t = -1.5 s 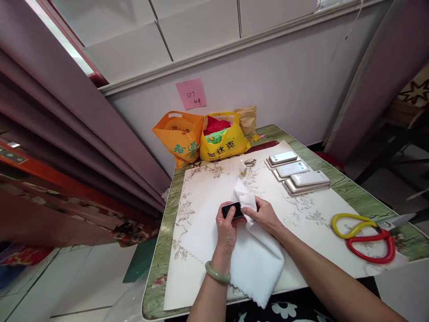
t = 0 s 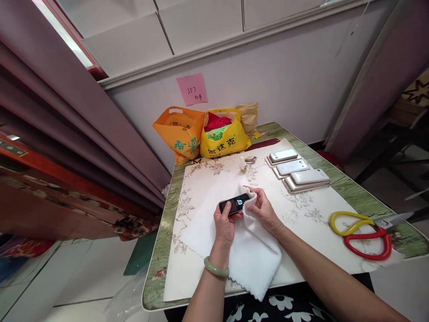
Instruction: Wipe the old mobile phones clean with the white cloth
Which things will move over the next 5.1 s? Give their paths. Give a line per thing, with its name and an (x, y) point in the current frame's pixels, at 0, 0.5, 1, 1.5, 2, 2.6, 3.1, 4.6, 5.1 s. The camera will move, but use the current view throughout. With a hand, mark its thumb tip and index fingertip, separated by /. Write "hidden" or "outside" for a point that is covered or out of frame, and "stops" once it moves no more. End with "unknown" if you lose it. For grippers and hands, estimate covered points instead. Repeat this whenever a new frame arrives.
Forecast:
black keypad mobile phone: (234, 204) (236, 205) (229, 205) (230, 206) (232, 207) (237, 205) (238, 208) (237, 183) (247, 203)
white cloth with scalloped edge: (245, 243) (243, 244) (242, 245) (243, 243) (246, 244) (248, 245) (247, 246) (253, 236) (258, 239)
left hand: (230, 202)/(230, 202) (232, 202)/(231, 201) (230, 204)/(230, 202) (229, 203)/(229, 201) (233, 202)/(232, 202) (235, 202)/(235, 204) (233, 202)/(234, 206) (236, 178)/(239, 189) (248, 194)/(250, 203)
right hand: (249, 204)/(250, 193) (255, 215)/(252, 189) (254, 221)/(247, 197) (238, 204)/(244, 199) (241, 201)/(243, 200) (245, 192)/(249, 203) (247, 193)/(249, 203) (245, 191)/(241, 198) (249, 186)/(246, 199)

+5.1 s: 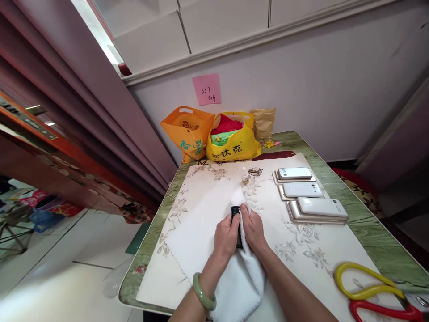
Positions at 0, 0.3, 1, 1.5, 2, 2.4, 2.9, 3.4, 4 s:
black keypad mobile phone: (237, 224) (235, 201) (237, 227) (230, 204) (229, 226) (233, 235) (237, 208) (238, 221) (213, 218)
white cloth with scalloped edge: (239, 268) (239, 262) (236, 270) (239, 269) (230, 269) (231, 270) (237, 262) (236, 262) (228, 273)
left hand: (239, 214)/(241, 223) (235, 197)/(235, 209) (239, 212)/(237, 224) (228, 201)/(233, 210) (232, 227)/(232, 233) (235, 219)/(231, 235) (232, 205)/(235, 220) (235, 212)/(235, 223) (205, 212)/(215, 209)
right hand: (243, 204)/(239, 217) (241, 206)/(237, 215) (243, 209)/(241, 220) (244, 211)/(242, 218) (243, 210)/(244, 219) (243, 210)/(242, 220) (241, 208)/(238, 215) (244, 207)/(241, 217) (253, 207)/(252, 211)

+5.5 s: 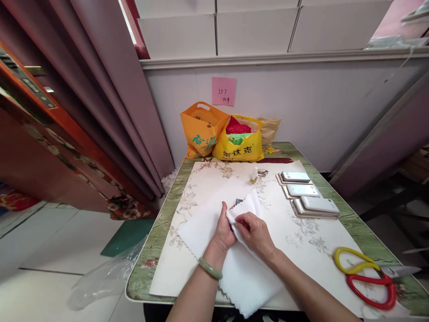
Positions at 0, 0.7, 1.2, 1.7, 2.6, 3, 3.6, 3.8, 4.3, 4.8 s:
black keypad mobile phone: (237, 207) (237, 224) (239, 208) (236, 221) (233, 217) (236, 222) (234, 224) (238, 209) (238, 210) (237, 222)
right hand: (239, 221)/(237, 221) (242, 210)/(241, 211) (239, 223)/(239, 224) (241, 219)/(243, 221) (230, 253)/(230, 219) (233, 235)/(237, 207) (232, 242)/(235, 212) (232, 259)/(233, 222) (234, 260)/(236, 222) (233, 235)/(237, 207)

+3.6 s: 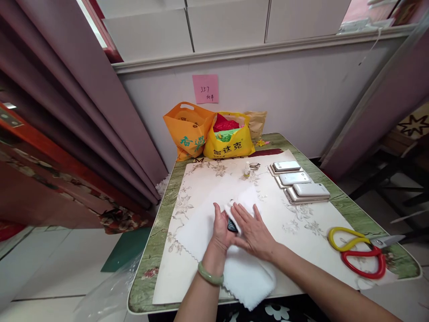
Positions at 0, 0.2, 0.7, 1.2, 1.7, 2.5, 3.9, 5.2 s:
black keypad mobile phone: (231, 222) (233, 206) (233, 208) (233, 220) (231, 217) (232, 215) (233, 217) (228, 200)
right hand: (231, 240)/(230, 210) (232, 257)/(229, 220) (234, 257)/(232, 220) (231, 233)/(232, 205) (226, 224)/(226, 201) (230, 220)/(231, 198) (235, 209)/(235, 196) (254, 213)/(247, 209)

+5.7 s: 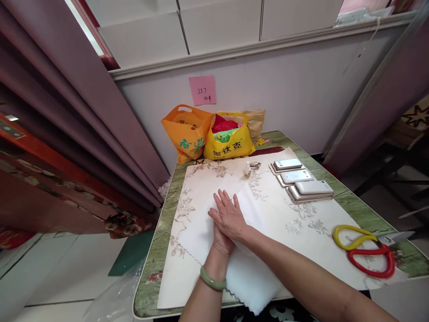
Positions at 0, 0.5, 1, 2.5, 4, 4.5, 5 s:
black keypad mobile phone: (231, 210) (233, 222) (234, 217) (236, 209) (235, 211) (231, 210) (232, 214)
white cloth with scalloped edge: (243, 260) (244, 247) (247, 234) (248, 243) (251, 245) (242, 247) (243, 243)
left hand: (214, 207)/(226, 196) (216, 204)/(229, 195) (218, 202)/(230, 195) (219, 200)/(238, 196) (219, 200)/(234, 195) (220, 201)/(233, 200) (219, 198)/(235, 195)
right hand: (210, 211)/(214, 194) (219, 195)/(222, 182) (220, 196)/(222, 179) (290, 277)/(293, 274) (251, 200)/(254, 204) (231, 214)/(230, 212) (237, 200)/(237, 198)

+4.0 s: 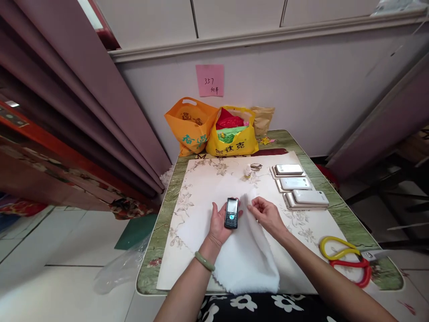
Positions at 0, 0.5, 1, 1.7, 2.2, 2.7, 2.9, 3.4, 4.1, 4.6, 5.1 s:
black keypad mobile phone: (231, 213) (227, 212) (228, 216) (228, 218) (226, 218) (228, 217) (228, 216) (228, 216) (226, 220) stops
white cloth with scalloped edge: (243, 249) (235, 248) stops
right hand: (247, 207)/(250, 210) (227, 217)/(227, 214) (235, 203)/(234, 201) (233, 204)/(232, 205) (230, 203)/(229, 204) (230, 205)/(230, 206) (232, 204)/(232, 205) (232, 202)/(231, 203) (228, 201)/(226, 200) (232, 205)/(231, 205) (233, 205)/(232, 207)

